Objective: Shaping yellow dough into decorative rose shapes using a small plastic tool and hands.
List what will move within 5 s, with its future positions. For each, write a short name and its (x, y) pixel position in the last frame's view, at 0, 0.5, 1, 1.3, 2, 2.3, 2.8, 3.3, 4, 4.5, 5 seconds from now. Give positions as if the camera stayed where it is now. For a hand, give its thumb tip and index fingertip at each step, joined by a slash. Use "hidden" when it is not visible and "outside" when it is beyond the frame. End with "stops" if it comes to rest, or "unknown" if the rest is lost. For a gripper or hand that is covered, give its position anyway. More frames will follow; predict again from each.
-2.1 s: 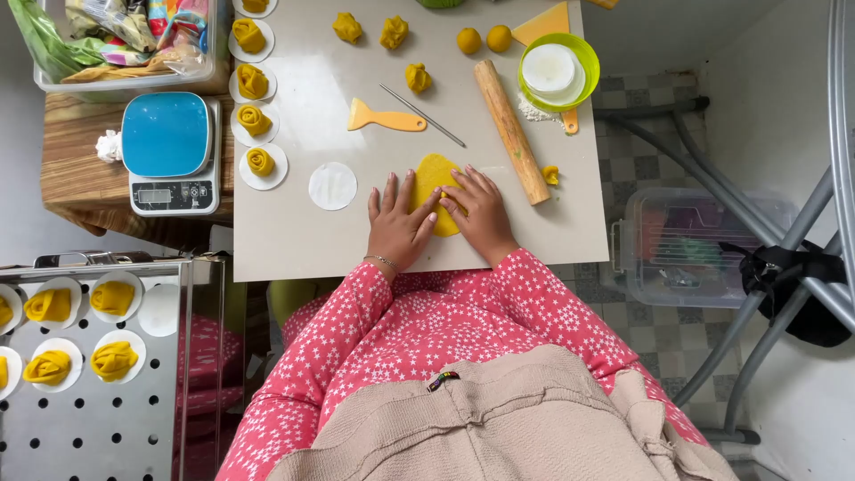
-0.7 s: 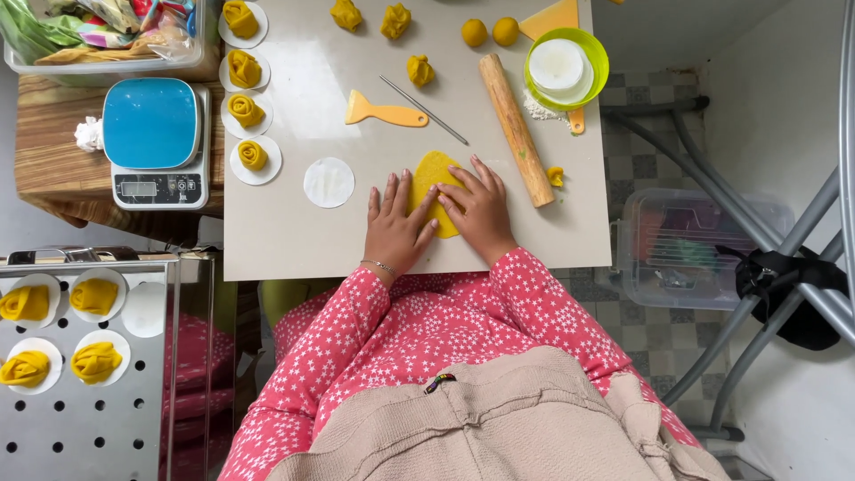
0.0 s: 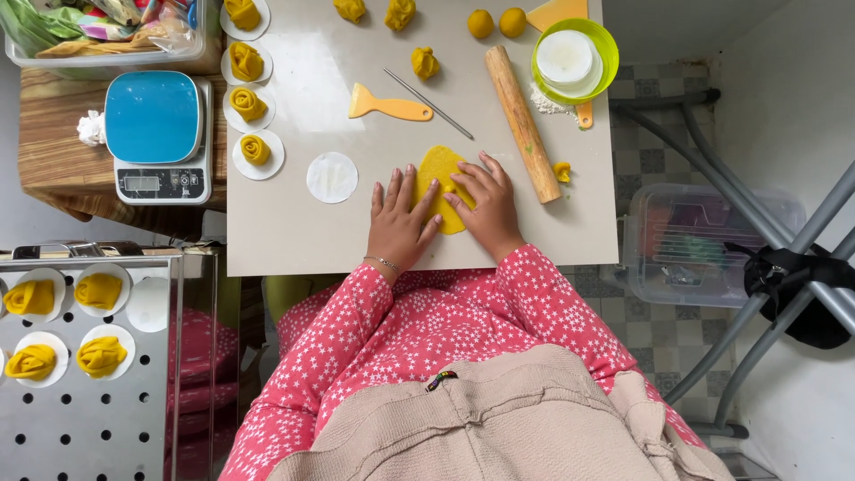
small orange plastic scraper: (389, 106) (389, 106) (389, 106) (389, 106) (389, 106) (389, 106) (389, 106) (389, 106) (382, 106) (404, 104) (489, 154)
right hand: (447, 192)/(452, 177) (448, 191)/(455, 182) (447, 194)/(448, 181) (448, 192)/(448, 178) (447, 192)/(448, 171) (448, 191)/(446, 172) (448, 189)/(447, 170) (468, 171)/(472, 156) (414, 126)/(407, 115) (424, 113)/(428, 112) (504, 154)/(503, 152)

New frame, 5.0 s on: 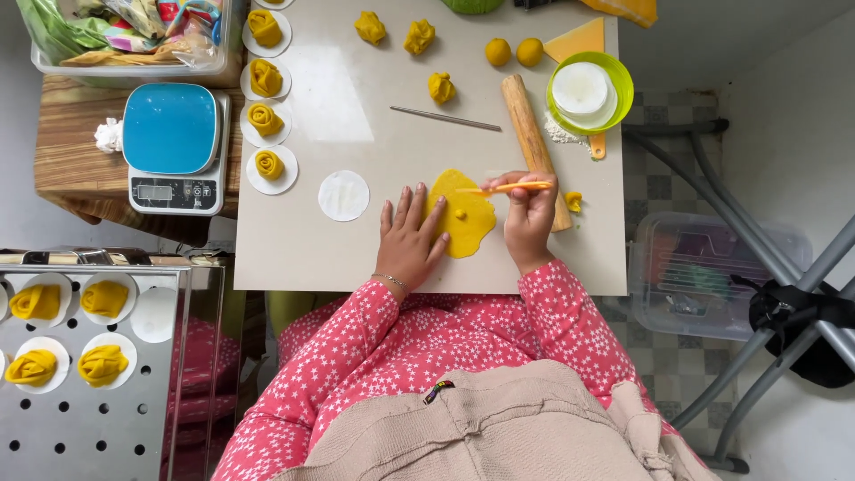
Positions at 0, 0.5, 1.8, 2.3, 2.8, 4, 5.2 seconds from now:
small orange plastic scraper: (505, 187) (493, 199) (505, 198) (519, 196) (520, 191) (521, 181) (483, 186)
left hand: (446, 234)/(445, 199) (446, 233)/(444, 198) (446, 234)/(444, 198) (446, 234)/(445, 199) (447, 234)/(446, 198) (448, 234)/(435, 194) (447, 232)/(424, 191)
right hand: (520, 187)/(519, 184) (503, 194)/(498, 189) (514, 192)/(508, 190) (518, 195)/(514, 194) (518, 194)/(518, 184) (526, 184)/(540, 181) (483, 188)/(490, 173)

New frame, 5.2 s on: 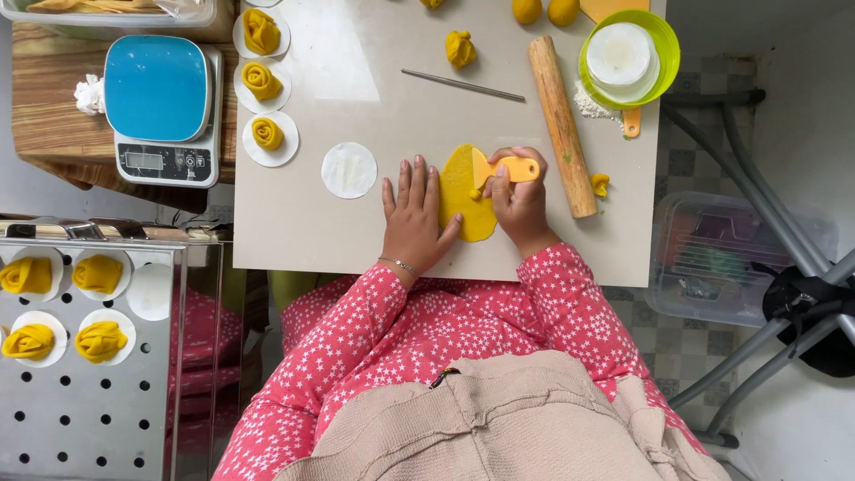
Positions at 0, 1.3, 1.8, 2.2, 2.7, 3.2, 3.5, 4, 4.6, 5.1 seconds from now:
small orange plastic scraper: (504, 170) (498, 112) (525, 188) (482, 187) (458, 196) (451, 193) (431, 196) (425, 185) (506, 218) (499, 216)
left hand: (459, 215)/(436, 169) (456, 216)/(432, 171) (452, 219)/(430, 177) (440, 226)/(416, 181) (435, 222)/(401, 179) (436, 222)/(399, 177) (436, 225)/(391, 178) (422, 224)/(365, 183) (440, 229)/(422, 184) (439, 227)/(423, 182)
right hand: (502, 170)/(511, 154) (495, 111)/(499, 101) (538, 191)/(534, 187) (491, 186)/(488, 186) (461, 192)/(464, 196) (449, 189)/(454, 195) (427, 196)/(438, 202) (425, 184)/(425, 192) (508, 211)/(501, 208) (500, 205)/(493, 206)

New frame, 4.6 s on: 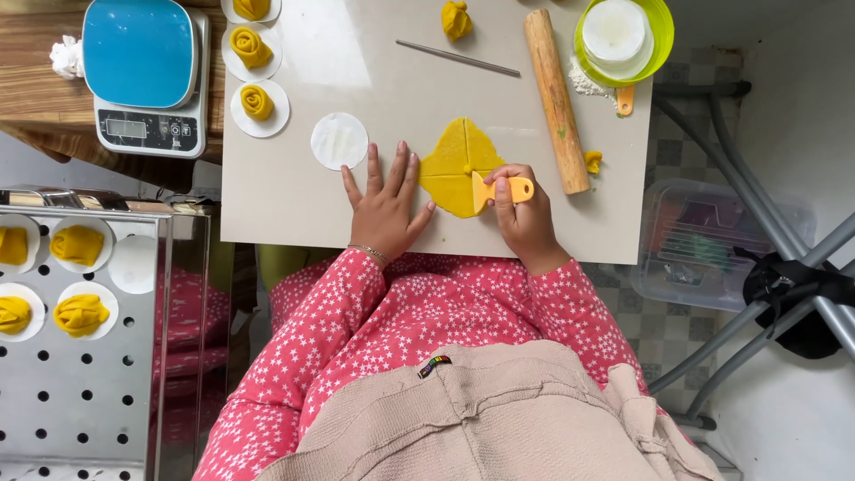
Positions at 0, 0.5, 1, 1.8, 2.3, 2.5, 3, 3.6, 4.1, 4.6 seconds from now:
small orange plastic scraper: (501, 190) (494, 189) (486, 186) (521, 225) (518, 153) (521, 142) (530, 129) stops
right hand: (503, 181)/(497, 179) (495, 176)/(489, 178) (483, 175)/(481, 178) (527, 213)/(514, 215) (508, 181)/(512, 171) (510, 171)/(514, 154) (515, 172)/(518, 158) (507, 185)/(510, 172) (504, 185)/(507, 175) (507, 183)/(510, 182)

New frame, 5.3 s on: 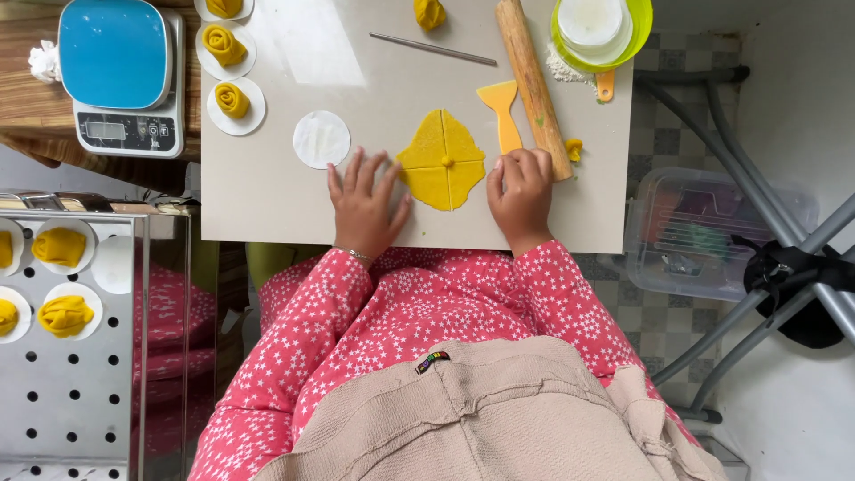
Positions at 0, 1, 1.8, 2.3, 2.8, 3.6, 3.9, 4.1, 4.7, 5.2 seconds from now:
small orange plastic scraper: (505, 118) (498, 128) (488, 219) (470, 217) (480, 209) (484, 195) stops
left hand: (405, 196)/(400, 166) (445, 203)/(431, 196) (442, 205)/(451, 184) (445, 205)/(452, 181) stops
right hand: (501, 163)/(498, 167) (507, 160)/(515, 136) (498, 234)/(495, 217) (481, 232)/(481, 214) (490, 226)/(494, 204) (495, 210)/(494, 189) stops

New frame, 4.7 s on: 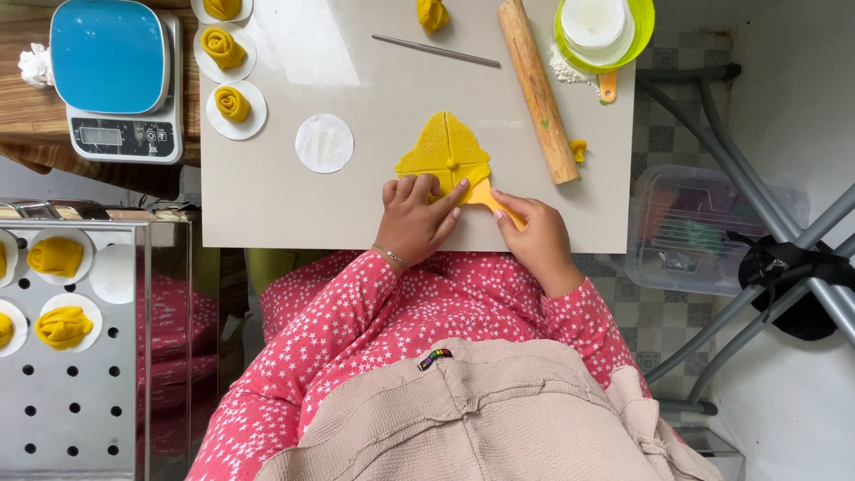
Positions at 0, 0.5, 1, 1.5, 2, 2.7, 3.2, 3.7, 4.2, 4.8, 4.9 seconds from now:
small orange plastic scraper: (492, 200) (493, 202) (493, 202) (493, 204) (520, 183) (534, 198) stops
left hand: (456, 211)/(465, 184) (456, 211)/(463, 183) (453, 207)/(460, 183) (451, 203)/(460, 187) (450, 201)/(459, 186) (448, 202)/(457, 185) (448, 194)/(451, 179) (436, 177)/(441, 168) (435, 177)/(443, 172) stops
right hand: (499, 213)/(493, 191) (502, 215)/(497, 193) (501, 216)/(496, 194) (505, 218)/(499, 197) (528, 209)/(533, 182) (489, 178)/(489, 163) (486, 166)/(481, 159) (477, 153)/(474, 147) (468, 158)/(464, 149) (455, 174)/(451, 141) (453, 174)/(449, 140)

